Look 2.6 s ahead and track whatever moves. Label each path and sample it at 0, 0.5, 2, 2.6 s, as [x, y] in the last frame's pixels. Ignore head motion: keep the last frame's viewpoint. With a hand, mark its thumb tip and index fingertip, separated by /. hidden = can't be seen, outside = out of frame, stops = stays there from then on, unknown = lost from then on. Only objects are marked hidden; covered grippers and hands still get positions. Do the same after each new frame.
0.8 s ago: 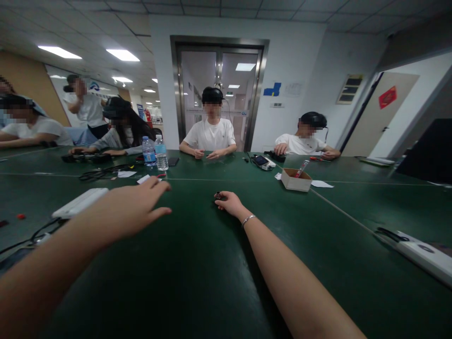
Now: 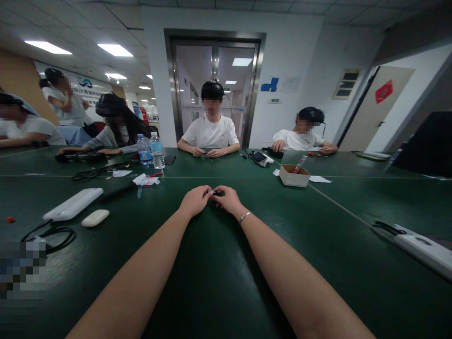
left hand: [210, 193]/[212, 193] [210, 196]/[210, 196] [208, 189]/[206, 202] [210, 194]/[210, 193]

